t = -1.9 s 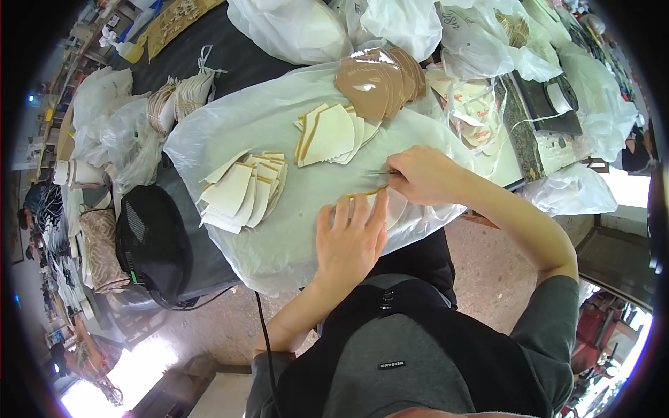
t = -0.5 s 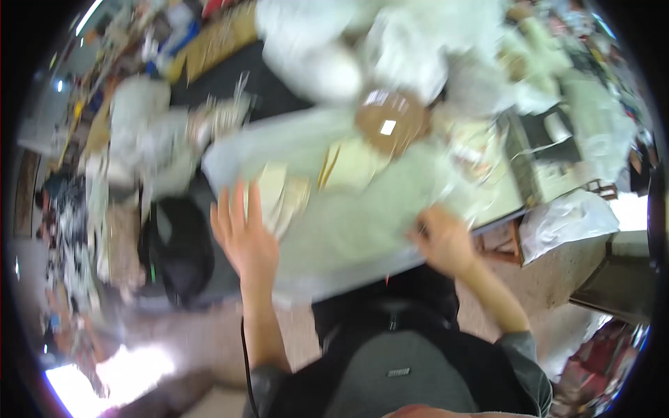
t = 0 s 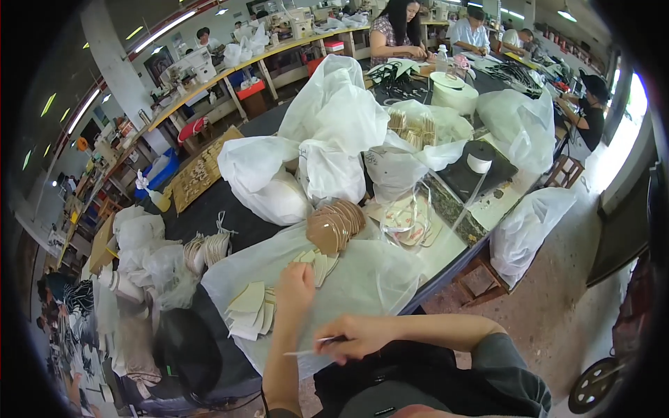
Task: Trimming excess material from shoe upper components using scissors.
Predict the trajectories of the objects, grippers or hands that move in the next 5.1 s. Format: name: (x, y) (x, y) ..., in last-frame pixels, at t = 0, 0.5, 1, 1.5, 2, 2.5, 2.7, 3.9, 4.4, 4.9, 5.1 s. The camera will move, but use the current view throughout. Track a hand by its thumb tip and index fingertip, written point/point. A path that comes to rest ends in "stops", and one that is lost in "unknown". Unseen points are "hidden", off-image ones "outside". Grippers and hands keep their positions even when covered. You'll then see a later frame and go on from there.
black thread snips: (330, 340) (359, 285) (364, 304) (342, 244) (345, 293) (344, 299) (355, 290) (371, 293) (369, 289) (386, 302) (380, 299)
cream shoe upper piece: hidden (339, 316) (332, 314) (347, 313) (353, 318) stops
cream shoe upper piece: hidden (356, 318) (341, 307) (307, 262) stops
thin white tape strip: (468, 204) (433, 223) (414, 253) (416, 240) (416, 247) (418, 247) (421, 246) (430, 238) (434, 237) (425, 237) (425, 237)
left hand: (310, 270)/(306, 269) (370, 341)/(362, 328) (359, 330)/(351, 315) (358, 335)/(349, 319) (358, 335)/(348, 322) (350, 329)/(339, 316) (350, 328)/(339, 315) (361, 327)/(357, 307) (360, 327)/(363, 302) (372, 328)/(364, 304) (371, 328)/(363, 304)
right hand: (330, 357)/(321, 354) (346, 303)/(344, 301) (358, 313)/(347, 310) (330, 263)/(334, 264) (343, 304)/(349, 307) (344, 306)/(351, 307) (354, 297)/(365, 298) (372, 300)/(379, 297) (373, 295)/(379, 291) (381, 302)/(391, 294) (376, 302)/(388, 296)

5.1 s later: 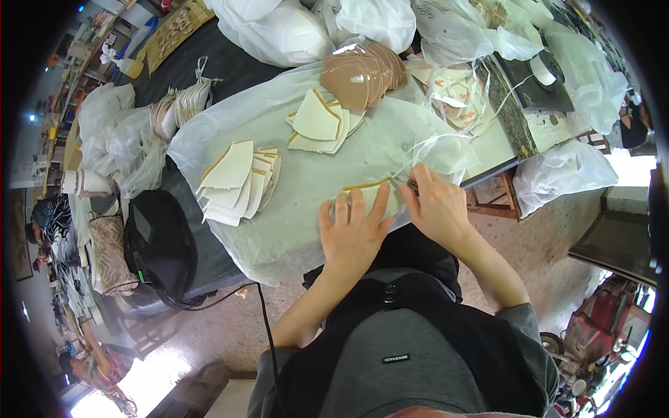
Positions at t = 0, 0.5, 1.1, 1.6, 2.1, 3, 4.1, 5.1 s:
black thread snips: (408, 184) (401, 184) (410, 194) (426, 193) (398, 161) (416, 221) (408, 168) (366, 193)
cream shoe upper piece: (373, 200) (371, 203) (371, 207) (329, 197) (239, 174) stops
cream shoe upper piece: (316, 116) (316, 116) (316, 116) (316, 116) (316, 110) (341, 178) (375, 198) (354, 214)
thin white tape strip: (486, 127) (486, 127) (486, 127) (486, 127) (494, 116) (503, 155) (508, 153) (496, 157)
left hand: (388, 219)/(386, 186) (384, 220)/(383, 188) (365, 221)/(380, 190) (319, 219)/(306, 185) (310, 132)/(316, 108) (365, 239)/(370, 241) (384, 225)/(379, 199) (351, 215)/(342, 227)
right hand: (402, 187)/(419, 183) (400, 191)/(412, 186) (405, 195)/(418, 191) (414, 193)/(421, 185) (421, 160)/(407, 151) (406, 226)/(405, 220) (387, 187)/(386, 191) (357, 213)/(355, 216)

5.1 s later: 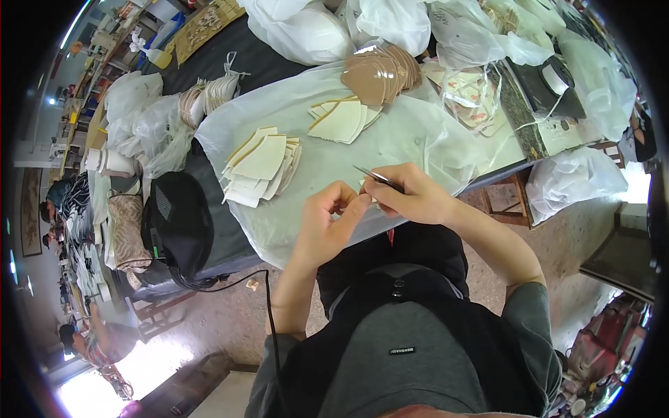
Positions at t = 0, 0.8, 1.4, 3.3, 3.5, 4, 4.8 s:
black thread snips: (380, 180) (380, 166) (400, 164) (430, 155) (433, 188) (421, 183) (418, 191)
cream shoe upper piece: (368, 199) (382, 198) (386, 196) (394, 196) (392, 198) (393, 198) (249, 154)
thin white tape strip: (502, 148) (491, 140) (494, 141) stops
left hand: (364, 199)/(356, 210) (380, 217)/(374, 197) (381, 206)/(371, 185) (398, 215)/(408, 181) (394, 217)/(396, 182) (392, 215)/(395, 183) (345, 139)/(334, 116)
right hand: (370, 197)/(369, 201) (381, 178)/(389, 185) (400, 175)/(411, 182) (421, 165)/(428, 159) (429, 195)/(445, 185) (417, 186)/(433, 184) (424, 191)/(421, 185)

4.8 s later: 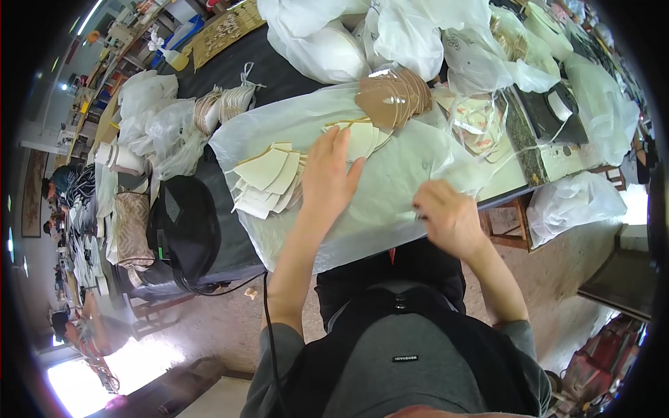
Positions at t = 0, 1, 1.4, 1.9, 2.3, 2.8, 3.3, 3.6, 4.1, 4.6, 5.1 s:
black thread snips: (420, 213) (448, 177) (399, 169) (381, 182) (373, 188) (391, 172) (394, 197) (401, 200) (395, 206) (409, 209) (417, 201)
cream shoe upper piece: (353, 140) (385, 179) (395, 207) (394, 213) (397, 216) (397, 208) (387, 228) (385, 228) (386, 230) (390, 230) (391, 228)
left hand: (353, 160)/(344, 138) (370, 190)/(375, 164) (395, 241)/(393, 216) (367, 226)/(363, 215) (375, 224)/(371, 213) (379, 223)/(373, 205) (377, 231)/(372, 207) (376, 232)/(374, 208) (378, 232)/(383, 211) (382, 235)/(392, 212) (388, 235)/(402, 214)
right hand: (426, 213)/(423, 208) (428, 191)/(428, 197) (389, 182)/(395, 186) (378, 199)/(384, 199) (374, 197)/(381, 195) (391, 187)/(401, 192) (389, 209)/(395, 221) (402, 209)/(410, 222) (396, 212)/(405, 219) (409, 217)/(415, 221) (419, 213)/(425, 218)

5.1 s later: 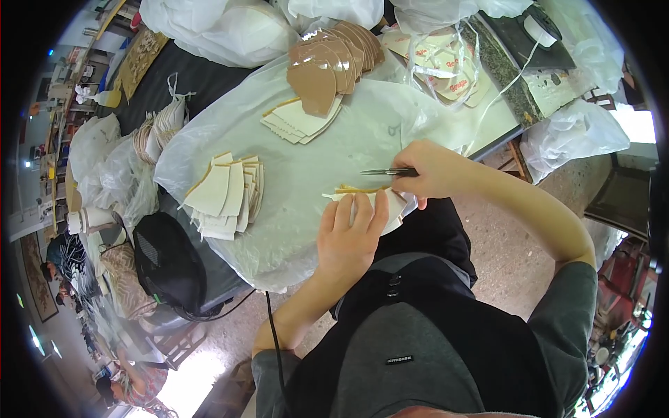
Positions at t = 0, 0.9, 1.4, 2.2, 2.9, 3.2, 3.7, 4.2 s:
black thread snips: (394, 172) (406, 191) (418, 186) (372, 205) (356, 160) (335, 164) (343, 166) (362, 163)
cream shoe upper piece: (372, 209) (368, 208) (372, 207) (265, 197) (208, 178) stops
cream shoe upper piece: hidden hidden hidden (350, 200) (357, 194) (366, 199) stops
thin white tape strip: (491, 102) (489, 117) (489, 117) (487, 123) (499, 112) (492, 112) (495, 110) (499, 102)
left hand: (369, 220)/(380, 193) (367, 217)/(367, 193) (382, 225)/(371, 197) (275, 193)/(273, 168) (388, 229)/(378, 203) (369, 222)/(359, 200) (354, 214)/(339, 196) (353, 211)/(342, 187)
right hand: (399, 186)/(408, 189) (404, 199)/(420, 192) (404, 187)/(418, 172) (387, 206)/(370, 198) (355, 178)/(360, 179) (342, 178)/(354, 176) (348, 176)/(355, 169) (373, 177)/(380, 178)

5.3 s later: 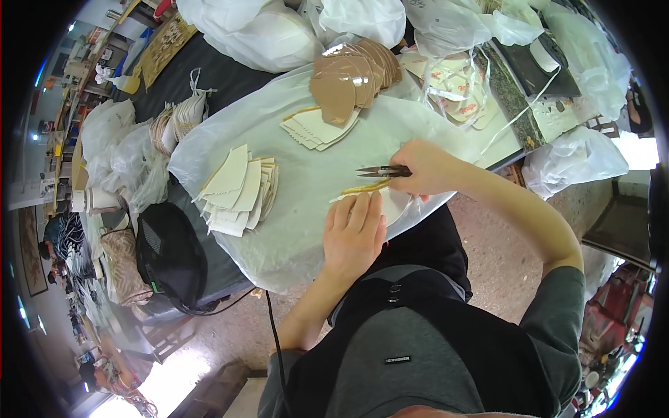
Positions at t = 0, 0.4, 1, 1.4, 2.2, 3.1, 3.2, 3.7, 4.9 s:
black thread snips: (387, 171) (394, 167) (392, 166) (415, 193) (401, 191) (446, 171) (431, 172) (356, 180) (297, 302)
cream shoe upper piece: (376, 203) (380, 200) (379, 201) (375, 206) (374, 206) (399, 195) (389, 212) (231, 189) (212, 219)
thin white tape strip: (509, 124) (510, 125) (509, 125) (498, 131) (498, 131) (532, 126) (508, 141) (523, 108) (506, 147)
left hand: (380, 218)/(378, 194) (389, 218)/(389, 190) (388, 216)/(391, 184) (388, 226)/(382, 201) (387, 226)/(381, 203) (391, 213)/(391, 197) (363, 211)/(368, 197) (219, 185)/(206, 165) (355, 210)/(348, 181)
right hand: (396, 184)/(409, 186) (404, 181)/(416, 183) (398, 173)/(408, 168) (417, 198)/(430, 189) (400, 198)/(416, 194) (443, 179)/(438, 166) (413, 205)/(398, 191) (359, 195)/(360, 178) (335, 276)/(332, 270)

